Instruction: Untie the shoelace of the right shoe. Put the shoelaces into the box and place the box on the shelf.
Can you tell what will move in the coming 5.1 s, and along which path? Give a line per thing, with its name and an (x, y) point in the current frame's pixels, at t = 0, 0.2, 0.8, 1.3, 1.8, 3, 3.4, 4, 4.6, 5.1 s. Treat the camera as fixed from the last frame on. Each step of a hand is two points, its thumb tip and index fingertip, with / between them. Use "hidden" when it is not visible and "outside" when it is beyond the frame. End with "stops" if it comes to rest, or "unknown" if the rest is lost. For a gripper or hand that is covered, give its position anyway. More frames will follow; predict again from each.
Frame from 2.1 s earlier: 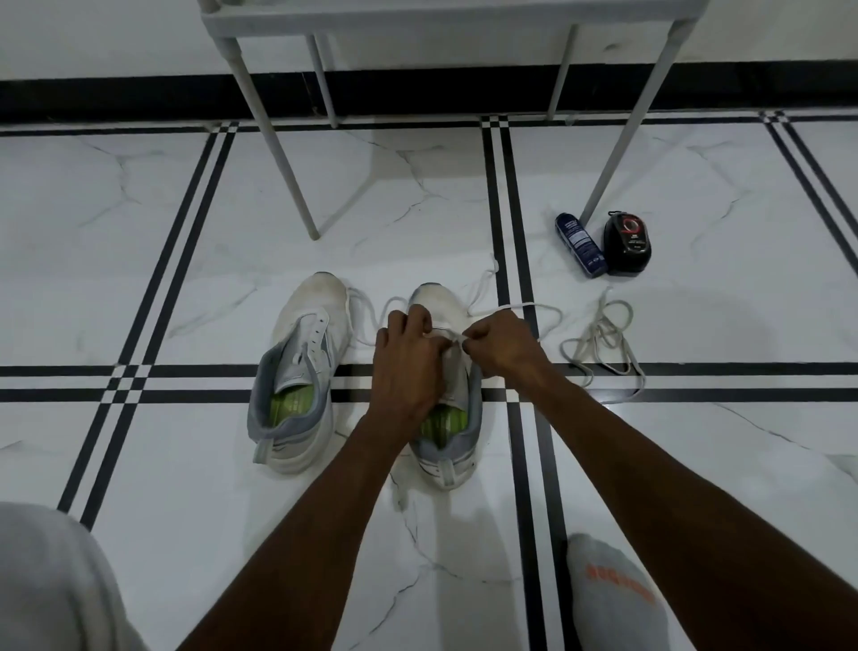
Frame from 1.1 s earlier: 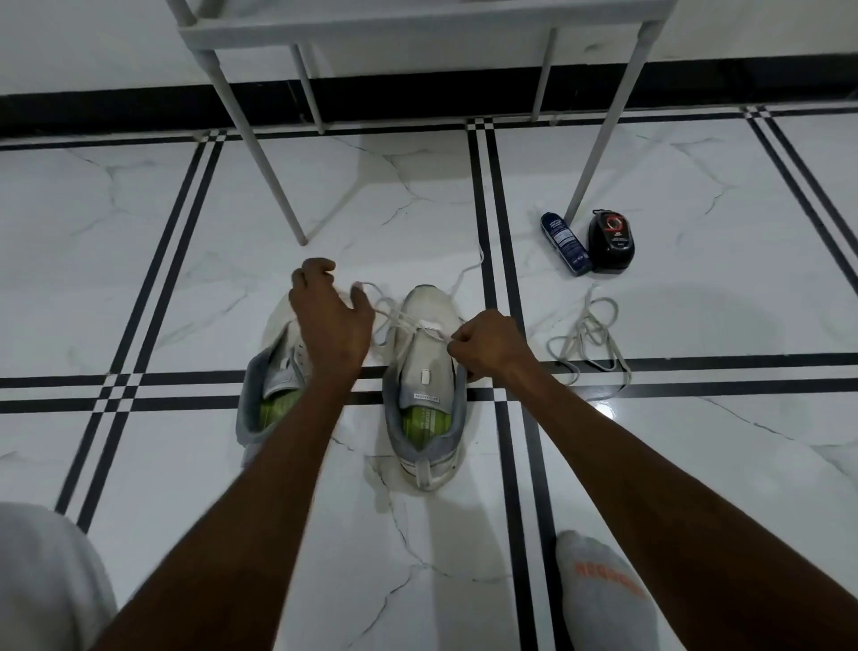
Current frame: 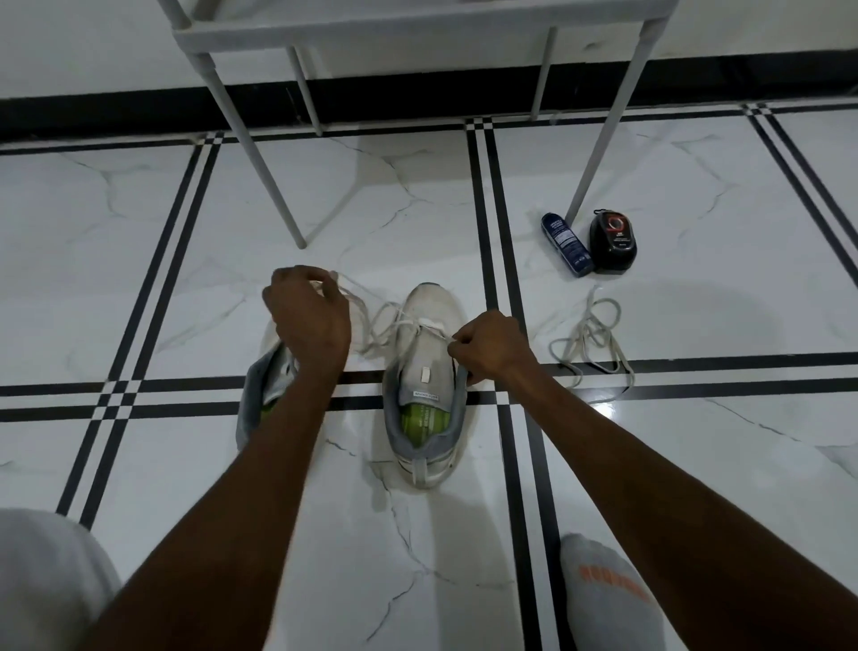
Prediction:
white and grey sneaker: (425, 385) (424, 385) (428, 388) (420, 390) (414, 387) (388, 393) (406, 397) (363, 360) stops
white shoelace: (379, 322) (403, 317) (405, 322) (386, 322) (406, 313) (463, 283) (461, 279) (667, 173) (619, 315) (585, 332)
left hand: (320, 279)/(324, 280) (397, 314)/(376, 279) (400, 314)/(376, 298) (396, 349)/(407, 354) (392, 350)/(400, 347) (375, 358)/(371, 348) (424, 340)/(396, 302) (478, 291)/(477, 299) (602, 317)/(604, 322) (561, 316)/(559, 312)
right hand: (459, 350)/(464, 362) (454, 349)/(460, 360) (453, 353)/(462, 361) (412, 335)/(406, 337) (423, 326)/(421, 329) (516, 263)/(511, 273) (478, 295)/(484, 294) (702, 161)/(697, 155) (633, 310)/(630, 308) (587, 316)/(578, 318)

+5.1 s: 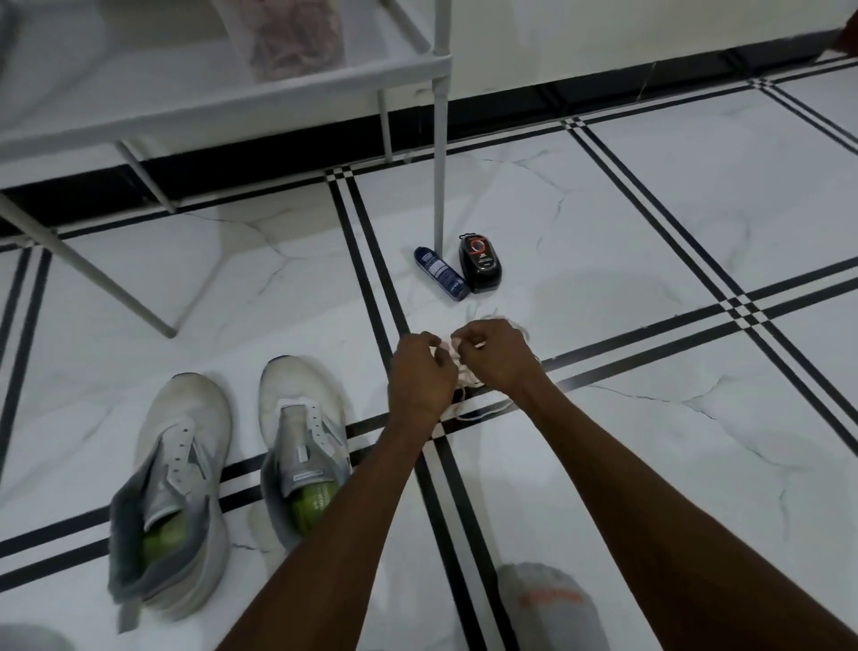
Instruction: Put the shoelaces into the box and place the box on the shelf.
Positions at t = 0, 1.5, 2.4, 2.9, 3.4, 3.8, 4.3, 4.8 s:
white shoelace: (459, 360) (480, 355) stops
clear plastic box: (284, 36) (276, 15) (179, 140) (335, 367) (346, 364) (323, 360) stops
red plastic lid: hidden outside (104, 6) (325, 333) (340, 329) (225, 288) (166, 341) (177, 335)
white shoelace: hidden hidden hidden hidden hidden (338, 369) (328, 376) (308, 330)
white shoelace: hidden hidden hidden hidden hidden (345, 376) (333, 386) (316, 338)
left hand: (438, 348)/(437, 343) outside (36, 54)/(16, 20) (286, 341)/(279, 330) (321, 328)/(311, 339) (209, 316)/(210, 311) (137, 370)/(150, 366) (158, 360)/(166, 355)
right hand: (460, 342)/(454, 345) outside (245, 31)/(252, 22) (372, 324)/(378, 312) (377, 329)/(387, 323) (361, 305)/(353, 301) (342, 373)/(333, 358) (320, 336)/(308, 324)

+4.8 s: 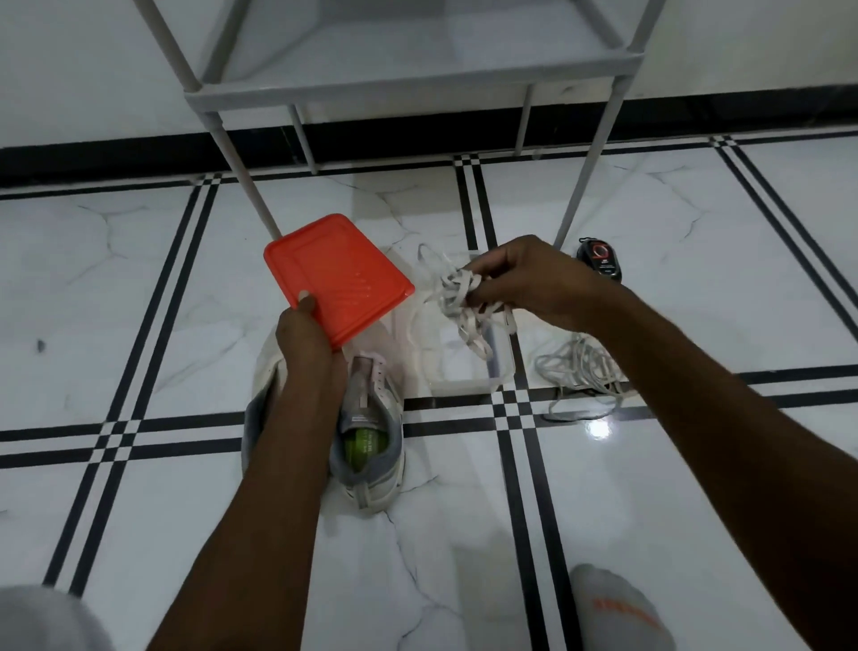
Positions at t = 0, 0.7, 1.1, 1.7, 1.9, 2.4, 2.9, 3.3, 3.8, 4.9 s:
white shoelace: (581, 372) (581, 372) (581, 372) (569, 352) (545, 274) (448, 339) hidden hidden hidden hidden
white shoelace: (579, 381) (579, 381) (579, 381) (573, 365) (548, 286) (452, 350) hidden hidden hidden hidden
clear plastic box: (459, 329) (459, 329) (459, 329) (459, 329) (459, 329) (459, 329) (459, 329) (467, 341) (465, 347) (512, 3)
red plastic lid: (338, 278) (360, 285) (372, 289) (381, 293) (369, 284) (355, 294) (439, 288) (467, 311) (467, 318) outside
white shoelace: (460, 295) (461, 445) (471, 443) stops
white shoelace: (465, 303) (468, 451) (479, 447) stops
left hand: (314, 297)/(320, 294) (343, 300)/(345, 295) (353, 306)/(353, 299) (358, 307)/(358, 301) (347, 298)/(351, 294) (331, 307)/(337, 306) (409, 285)/(392, 285) (422, 314)/(419, 302) (420, 333)/(419, 322) outside
right hand: (468, 303)/(456, 291) (490, 427)/(476, 422) (548, 397)/(591, 325) (563, 341)/(565, 332) (534, 262)/(533, 252) (454, 333)/(453, 308) (486, 295)/(482, 289) (510, 319)/(508, 318) (508, 336)/(503, 324) outside

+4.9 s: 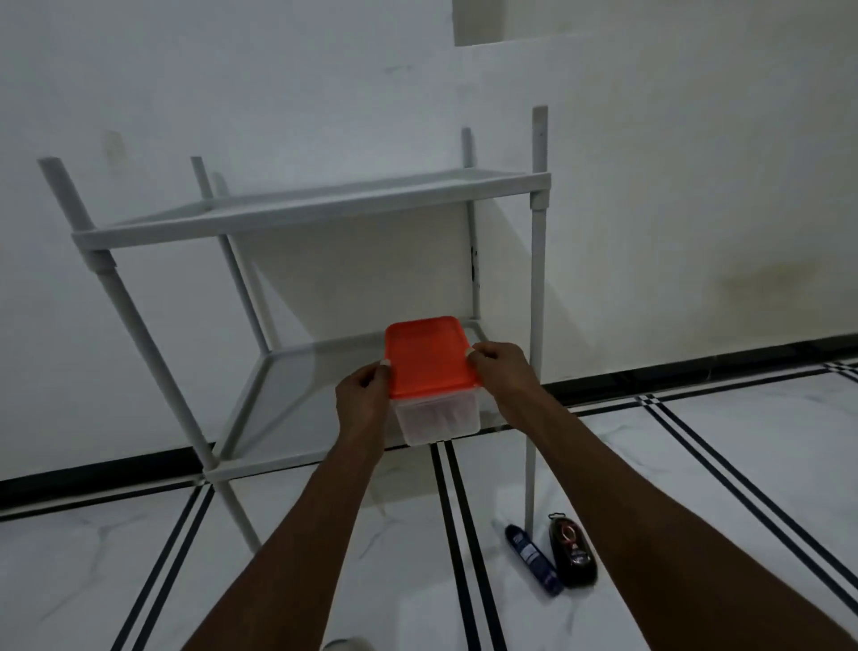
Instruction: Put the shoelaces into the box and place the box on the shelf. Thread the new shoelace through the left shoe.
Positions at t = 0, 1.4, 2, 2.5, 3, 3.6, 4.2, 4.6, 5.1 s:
red plastic lid: (430, 356) hidden hidden (435, 375) (435, 375) (435, 375) (435, 375) (435, 375) hidden
left hand: (386, 371)/(397, 372) outside outside (431, 557)/(434, 571) (409, 555)/(415, 585) (406, 573)/(402, 617) (392, 617)/outside outside outside
right hand: (473, 356)/(461, 371) outside outside (450, 595)/(444, 593) (451, 571)/(442, 565) (450, 635)/(450, 564) outside/(379, 616) outside outside/(428, 649)

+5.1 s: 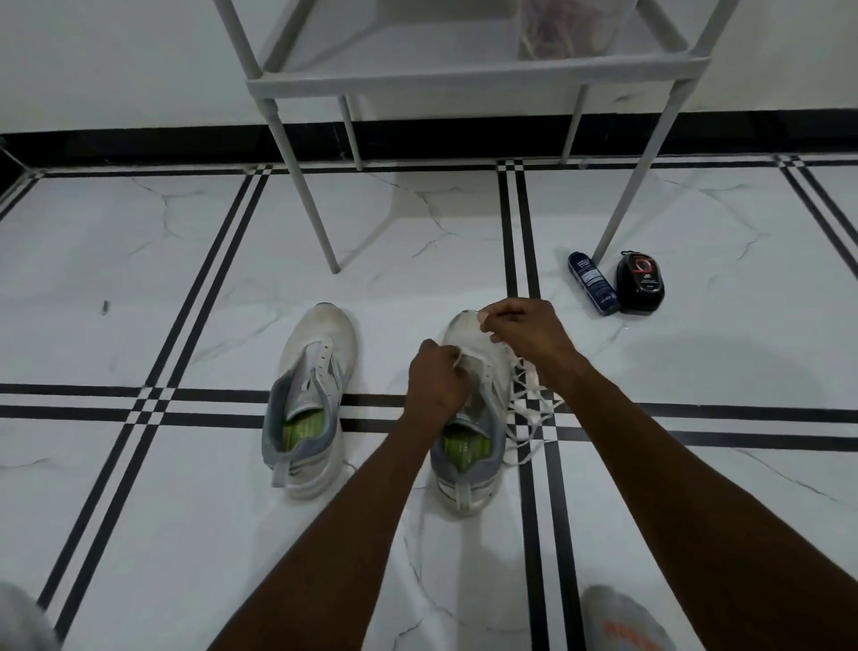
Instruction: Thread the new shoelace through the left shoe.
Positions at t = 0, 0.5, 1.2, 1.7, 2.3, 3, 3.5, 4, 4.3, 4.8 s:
white and grey sneaker: (310, 399) (315, 400) (395, 415) (409, 413) (410, 416) stops
white shoelace: (520, 376) (537, 348) (513, 367) (514, 370) (501, 371) (395, 372) (301, 391) (315, 370) (434, 307) (418, 317)
left hand: (459, 371)/(455, 361) (325, 328)/(313, 313) (376, 365)/(383, 360) (382, 369)/(393, 361) (389, 363)/(391, 366) (393, 370)/(389, 370) (366, 364)/(360, 351) (313, 356)/(301, 346) (441, 326)/(433, 301) (426, 323)/(425, 312)
right hand: (485, 322)/(482, 320) (445, 296)/(441, 297) (401, 351)/(395, 355) (405, 360)/(402, 366) (407, 367)/(404, 369) (407, 370)/(403, 374) (409, 370)/(402, 378) (408, 366)/(411, 369) (414, 264)/(424, 279) (413, 299)/(424, 301)

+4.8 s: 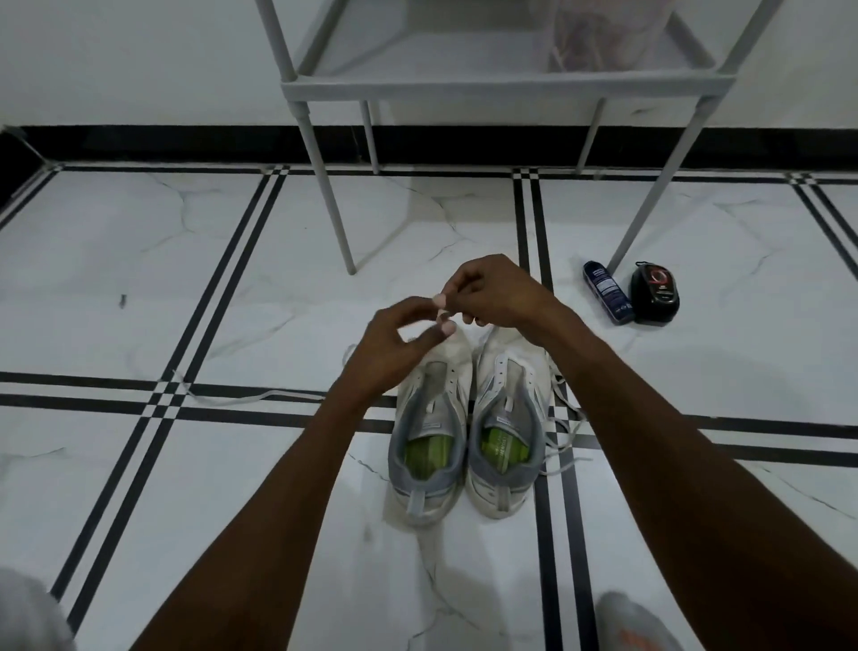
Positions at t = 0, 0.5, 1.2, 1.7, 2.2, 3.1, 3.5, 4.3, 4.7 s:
white and grey sneaker: (432, 423) (432, 423) (432, 423) (416, 428) (398, 436) (397, 433) (397, 433) (401, 429) (407, 427)
white shoelace: (442, 319) (426, 339) (433, 346) (395, 364) (375, 376) (376, 380) (385, 380) (423, 354) (416, 366)
left hand: (448, 326)/(447, 315) (408, 335)/(391, 301) (430, 348)/(433, 332) (400, 360)/(400, 365) (388, 371)/(383, 373) (384, 381)/(386, 386) (393, 377)/(393, 382) (400, 375)/(401, 391) (403, 377)/(403, 385)
right hand: (436, 302)/(447, 304) (440, 324)/(445, 324) (441, 347)/(446, 339) (411, 391)/(429, 377) (396, 373)/(406, 390) (416, 384)/(409, 384) (413, 387)/(416, 384) (567, 266)/(562, 261) (424, 362)/(416, 365)

